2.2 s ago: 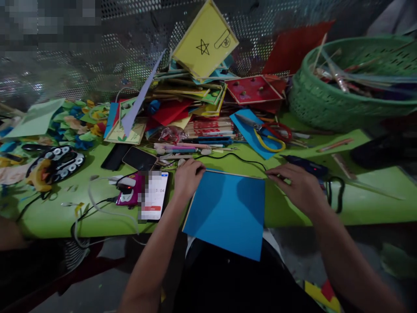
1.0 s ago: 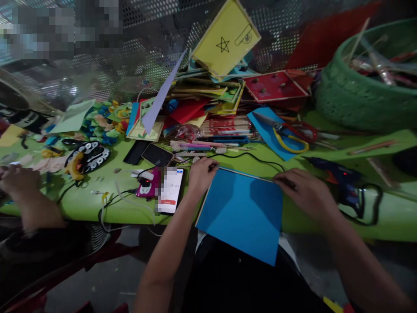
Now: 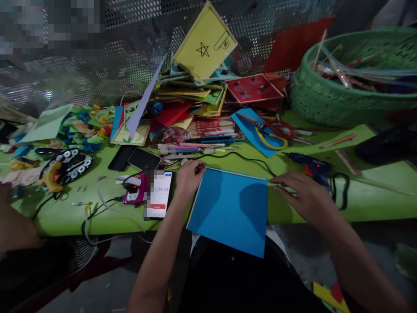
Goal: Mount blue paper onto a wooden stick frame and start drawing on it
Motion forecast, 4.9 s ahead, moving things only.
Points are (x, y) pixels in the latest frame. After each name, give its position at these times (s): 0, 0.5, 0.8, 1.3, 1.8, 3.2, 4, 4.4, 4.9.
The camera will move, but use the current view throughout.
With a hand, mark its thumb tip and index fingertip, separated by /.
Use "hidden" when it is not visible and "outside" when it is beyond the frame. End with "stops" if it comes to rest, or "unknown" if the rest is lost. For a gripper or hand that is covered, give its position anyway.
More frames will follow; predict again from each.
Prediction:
large blue paper sheet with stick edge: (231, 210) (227, 208) (227, 203) (227, 201) stops
thin wooden stick: (237, 174) (228, 171) (222, 168) stops
scissors with red and yellow handles: (268, 133) (268, 133) (268, 133) (268, 133) (264, 128) (287, 114) hidden hidden (310, 277)
left hand: (202, 169)/(206, 166) (194, 174)/(201, 168) (189, 177)/(194, 170) (237, 225)/(243, 203) (241, 241)/(252, 214) (239, 233)/(251, 213) (243, 231)/(254, 211) (237, 225)/(254, 209) (237, 224)/(254, 208)
right hand: (274, 186)/(268, 185) (263, 206)/(253, 194) (259, 195)/(250, 185) (272, 139)/(271, 129) (276, 129)/(275, 117) (277, 122)/(281, 108) unknown

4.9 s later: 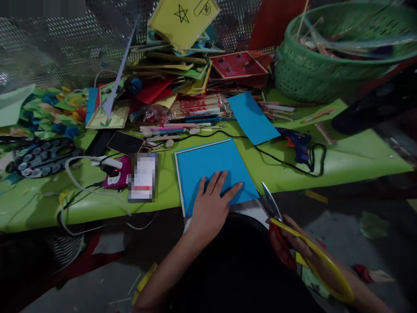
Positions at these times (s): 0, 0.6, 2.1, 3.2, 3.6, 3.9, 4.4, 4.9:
scissors with red and yellow handles: (290, 237) (281, 227) stops
right hand: (288, 238)/(274, 219) (279, 232)/(267, 212) (284, 231)/(272, 212) (284, 232)/(271, 216) (284, 234)/(274, 217) (283, 233)/(273, 216) (282, 233)/(271, 214) (278, 228)/(271, 213)

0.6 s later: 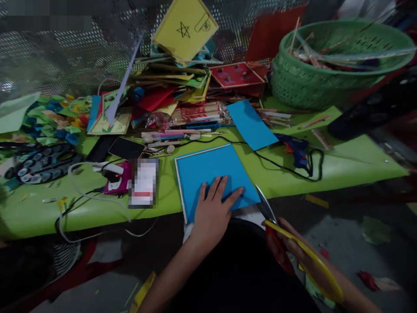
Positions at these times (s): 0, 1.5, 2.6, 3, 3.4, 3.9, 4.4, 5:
right hand: (282, 240)/(269, 219) (287, 239)/(274, 218) (287, 240)/(273, 223) (286, 242)/(276, 224) (286, 240)/(275, 223) (285, 241)/(273, 221) (281, 236)/(273, 220) (275, 232)/(272, 221)

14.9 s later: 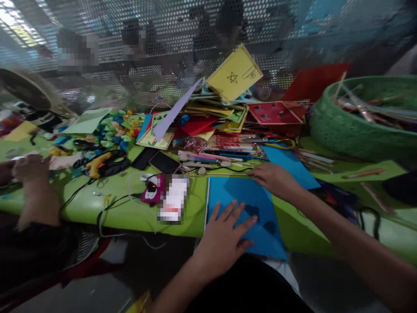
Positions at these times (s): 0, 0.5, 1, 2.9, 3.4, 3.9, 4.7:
large blue paper sheet with stick edge: (242, 214) (245, 215) (253, 221) stops
thin wooden stick: (230, 176) (240, 174) stops
dark blue hot glue gun: (336, 198) (336, 198) (329, 187) hidden (327, 190) (254, 186) (249, 185)
left hand: (251, 241)/(255, 218) (225, 207)/(221, 190) (217, 177)/(220, 170) (273, 178)/(278, 171) (218, 207)/(225, 197) (223, 208)/(224, 197) (224, 207)/(226, 197)
right hand: (254, 177)/(248, 177) (253, 172)/(248, 174) (301, 181)/(294, 177) unknown

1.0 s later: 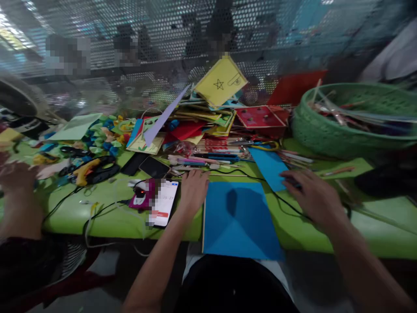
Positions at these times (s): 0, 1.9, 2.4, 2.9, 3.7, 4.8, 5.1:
dark blue hot glue gun: (306, 185) hidden (304, 189) (240, 187) (236, 186) stops
left hand: (206, 180)/(209, 173) (257, 179)/(262, 172) (207, 209)/(213, 199) (212, 210)/(213, 199) stops

